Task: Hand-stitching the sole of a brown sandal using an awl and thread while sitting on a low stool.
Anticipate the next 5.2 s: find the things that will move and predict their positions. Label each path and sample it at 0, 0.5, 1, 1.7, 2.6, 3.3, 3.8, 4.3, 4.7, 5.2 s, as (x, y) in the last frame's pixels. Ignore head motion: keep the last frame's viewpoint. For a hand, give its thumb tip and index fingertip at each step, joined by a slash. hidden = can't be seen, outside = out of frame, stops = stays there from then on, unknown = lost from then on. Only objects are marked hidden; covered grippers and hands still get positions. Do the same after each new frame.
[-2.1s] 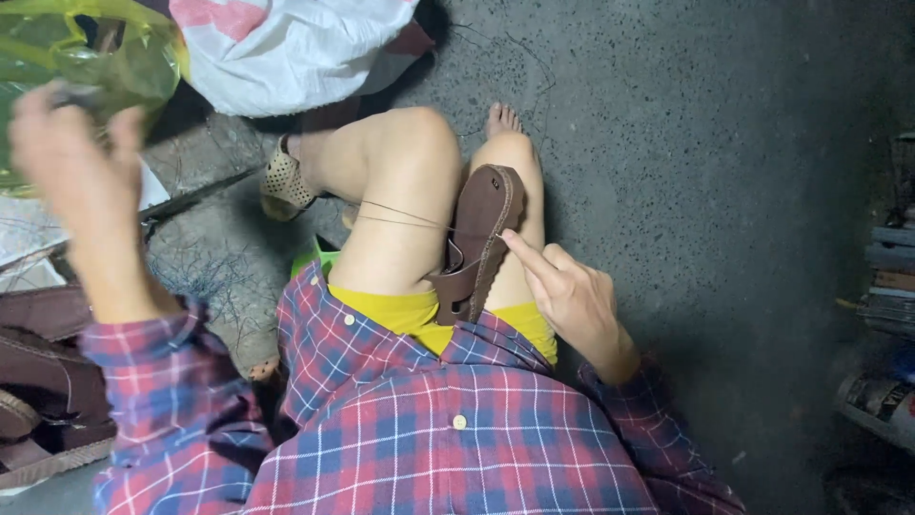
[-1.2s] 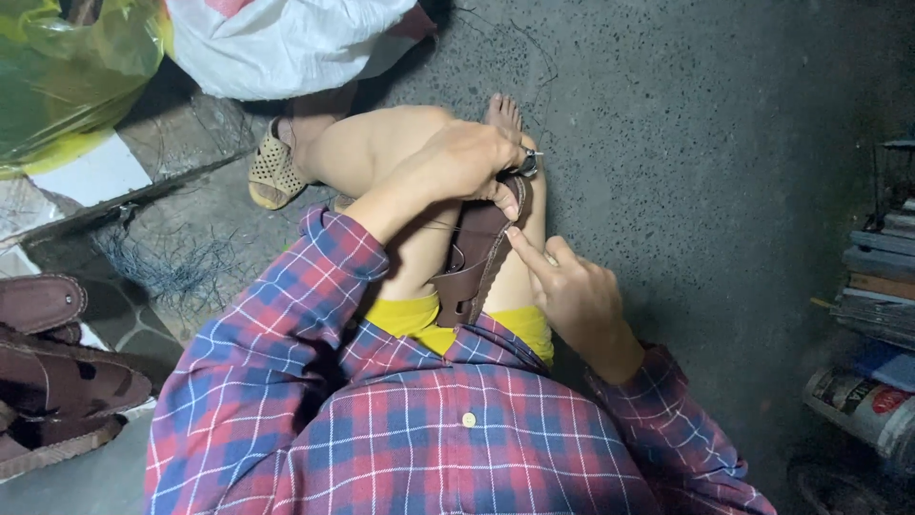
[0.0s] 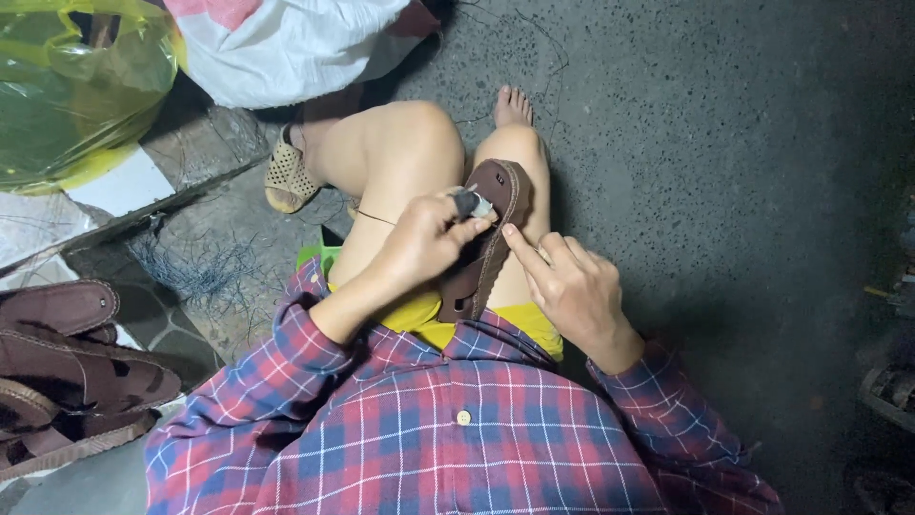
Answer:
wooden-handled awl: (536, 252) (564, 261) (557, 263) (529, 274) hidden (536, 242) (544, 246) (546, 248) (546, 244) (600, 257)
dark stitching thread: (376, 217) (383, 220) (389, 219) (385, 220) (517, 236) (482, 238) (484, 242) (483, 203) (468, 195) (428, 178)
left hand: (487, 229)/(483, 223) (495, 238)/(494, 201) (455, 260)/(447, 251) (480, 244)/(473, 251) (455, 250)/(446, 256) (459, 228)/(448, 231) (465, 241)/(463, 234) (509, 110)/(509, 118) (523, 98)/(522, 117) (359, 126)/(359, 131)
right hand: (526, 258)/(511, 240) (580, 272)/(540, 246) (527, 267)/(530, 247) (521, 273)/(511, 258) unknown

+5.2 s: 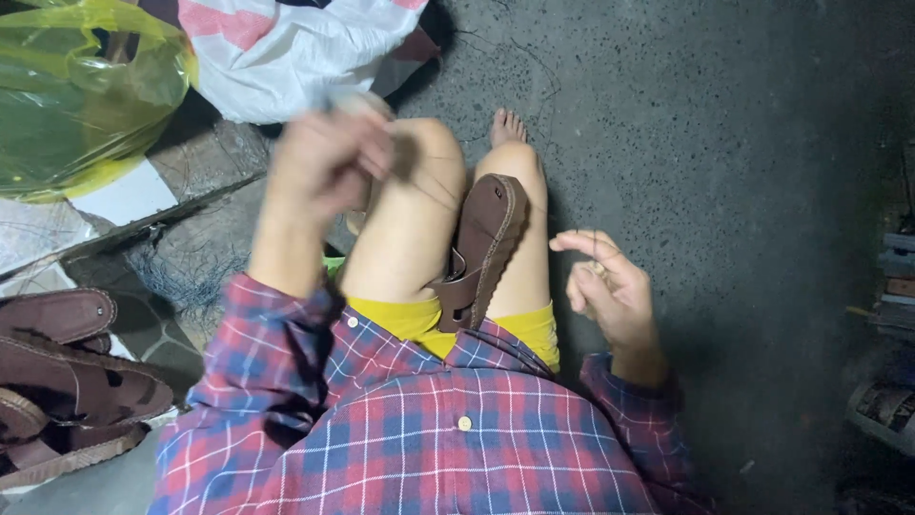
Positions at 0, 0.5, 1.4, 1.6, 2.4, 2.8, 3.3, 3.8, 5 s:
wooden-handled awl: (596, 265) (588, 263) (544, 262) (540, 264) (546, 253) (540, 251) stops
dark stitching thread: (433, 189) (423, 194) (438, 225) (468, 236) (472, 236) (466, 236) (411, 223) (411, 223) (398, 215)
left hand: (371, 138)/(370, 142) (367, 175)/(342, 145) (432, 180)/(409, 171) (507, 222)/(501, 190) (513, 220)/(495, 190) (516, 220)/(500, 188) outside/(516, 495) outside/(511, 483) (479, 274)/(479, 271)
right hand: (577, 266)/(559, 245) (575, 254)/(570, 212) (539, 268)/(511, 238) (539, 270)/(511, 241) (541, 264)/(518, 240) (527, 255)/(514, 240) (531, 261)/(510, 236) (523, 257)/(510, 235) (529, 259)/(512, 244)

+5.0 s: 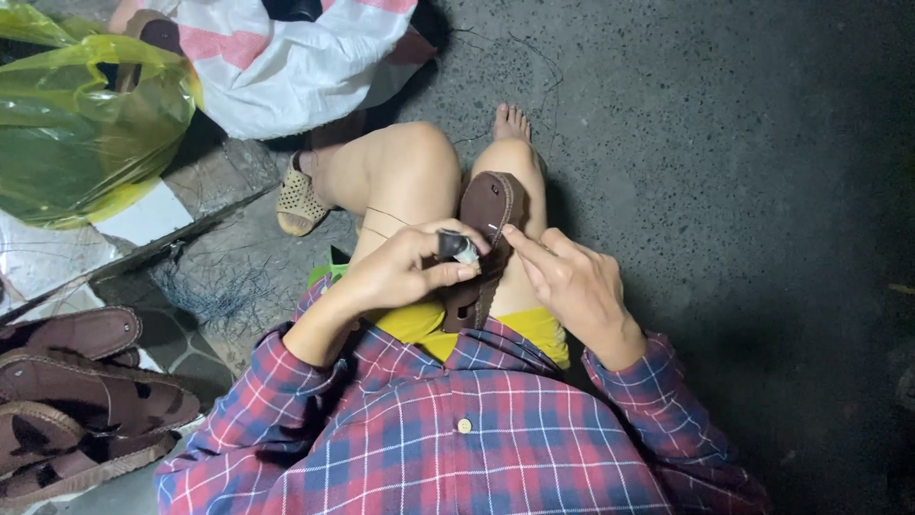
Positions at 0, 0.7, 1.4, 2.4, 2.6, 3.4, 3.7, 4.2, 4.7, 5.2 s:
brown sandal: (480, 250) (485, 254) (483, 252) (493, 261) (497, 261) (495, 257) (493, 256) stops
wooden-handled awl: (535, 252) (549, 263) (552, 280) (554, 316) (536, 293) (578, 274) (594, 267) (554, 263) (549, 260) (591, 275)
dark stitching thread: (385, 219) (387, 222) (395, 225) (412, 257) (408, 249) (526, 249) (508, 251) (499, 245) (499, 176) (419, 204)
left hand: (472, 273)/(473, 269) (486, 242)/(491, 206) (466, 266)/(456, 263) (482, 278)/(476, 275) (479, 272)/(481, 274) (465, 255)/(457, 245) (463, 258)/(460, 259) (456, 152)/(477, 189) (520, 50)/(505, 99) (519, 300)/(518, 298)
right hand: (526, 254)/(508, 239) (552, 266)/(517, 242) (523, 271)/(522, 263) (547, 318)/(528, 295) (536, 301)/(518, 281) unknown

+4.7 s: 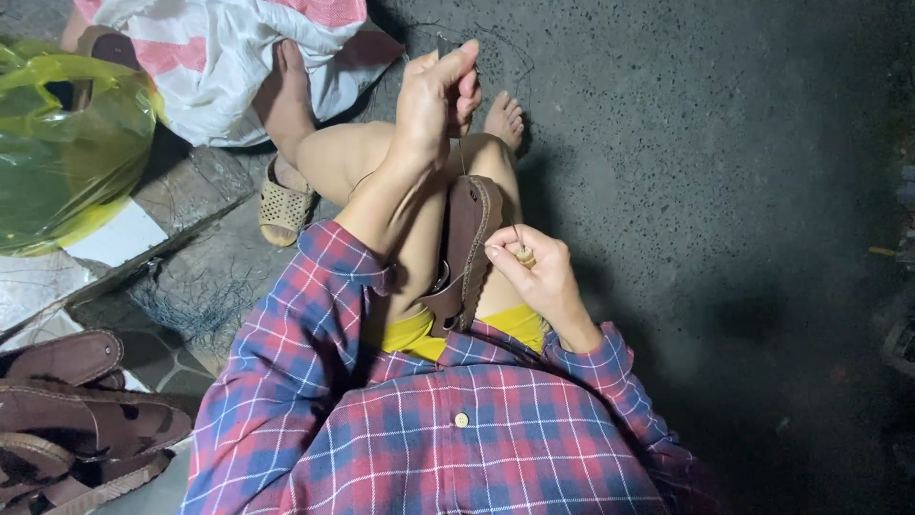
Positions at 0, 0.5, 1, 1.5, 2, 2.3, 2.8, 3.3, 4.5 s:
wooden-handled awl: (523, 252) (562, 265) (528, 261) (541, 258) (532, 249) (524, 245) (525, 254) (526, 255) (520, 277)
dark stitching thread: (465, 172) (382, 205) (407, 208) (348, 159) (349, 161) (356, 159) (362, 162) (376, 172) (396, 180)
left hand: (475, 43)/(464, 93) (491, 296)/(491, 293) (301, 120)/(277, 123) (489, 210)/(462, 191) (491, 204)/(469, 185) (483, 198)/(467, 182) (441, 254)/(424, 247) (457, 249)/(452, 241) (481, 258)/(464, 260)
right hand: (493, 250)/(491, 252) (528, 262)/(521, 273) (529, 268)/(502, 232) (539, 268)/(503, 238) (525, 259)/(499, 238) (517, 252)/(499, 236) (520, 257)/(499, 245) (522, 258)/(503, 243) (489, 276)/(492, 274)

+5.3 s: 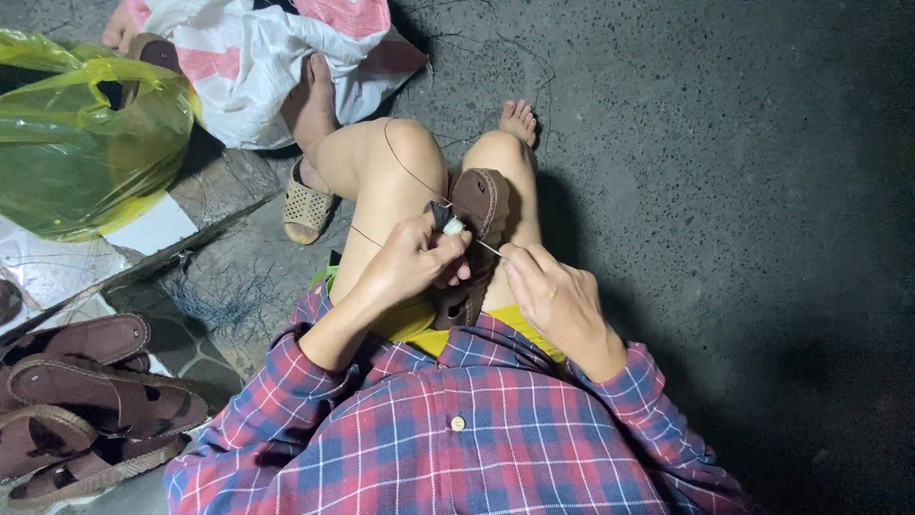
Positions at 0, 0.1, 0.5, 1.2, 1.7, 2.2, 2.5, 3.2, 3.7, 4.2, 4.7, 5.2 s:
wooden-handled awl: (508, 259) (506, 259) (874, 186) (533, 219) (541, 236) (544, 240) (574, 227) (533, 241) (547, 244) (533, 232) stops
dark stitching thread: (405, 169) (404, 168) (533, 214) (414, 163) (478, 196) (486, 199) (460, 202) (400, 209) (452, 229) (407, 217) (354, 204) (355, 218)
left hand: (465, 243)/(464, 248) (463, 242)/(464, 246) (450, 219)/(457, 209) (469, 228)/(467, 236) (482, 44)/(491, 91) (481, 91)/(484, 138) (421, 179)/(421, 194) (305, 137)/(295, 119) (494, 197)/(465, 185) (489, 187)/(472, 176) (469, 227)/(453, 215) (444, 263)/(438, 260)
right hand: (505, 267)/(503, 257) (504, 266)/(500, 258) (860, 144)/(836, 134) (502, 223)/(516, 217) (508, 246)/(498, 244) (512, 247)/(505, 245) (552, 230)/(538, 208) (536, 251)/(505, 215) (548, 253)/(514, 226) (530, 240)/(503, 221) (530, 237)/(506, 223) (532, 241)/(509, 227)

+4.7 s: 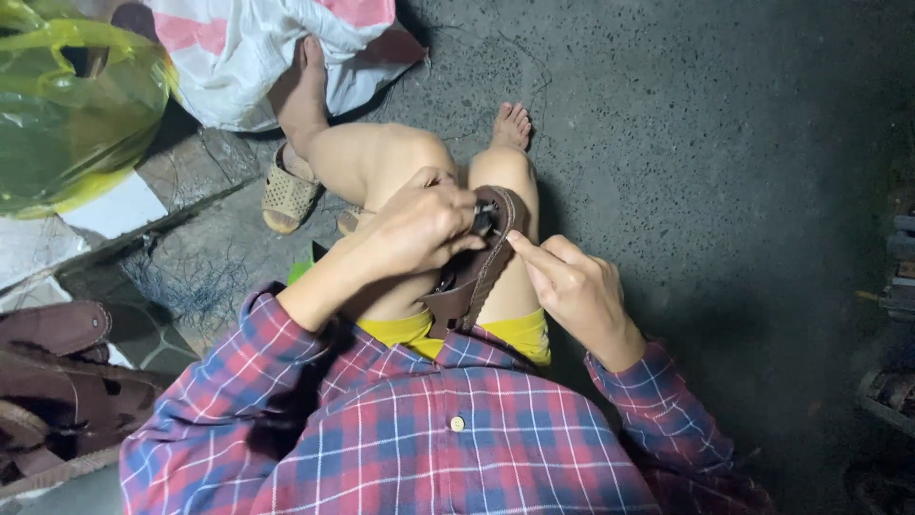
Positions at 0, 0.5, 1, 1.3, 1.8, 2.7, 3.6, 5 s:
wooden-handled awl: (539, 257) (540, 263) (536, 263) (571, 274) (558, 279) (514, 281) (558, 264) (561, 271)
dark stitching thread: (356, 215) (357, 230) (369, 236) (376, 235) (385, 230) (375, 232) (381, 210) (419, 213)
left hand: (473, 246)/(458, 233) (446, 281)/(440, 278) (480, 256)/(476, 240) (503, 247)/(504, 217) (454, 271)/(451, 258) (474, 254)/(469, 257) (460, 265)/(452, 260) (129, 52)/(174, 97)
right hand: (533, 261)/(511, 245) (535, 266)/(513, 250) (533, 265)/(513, 249) (581, 286)/(544, 253) (533, 279)/(533, 263) (509, 286)/(501, 272) (522, 258)/(537, 226) (548, 274)/(535, 237)

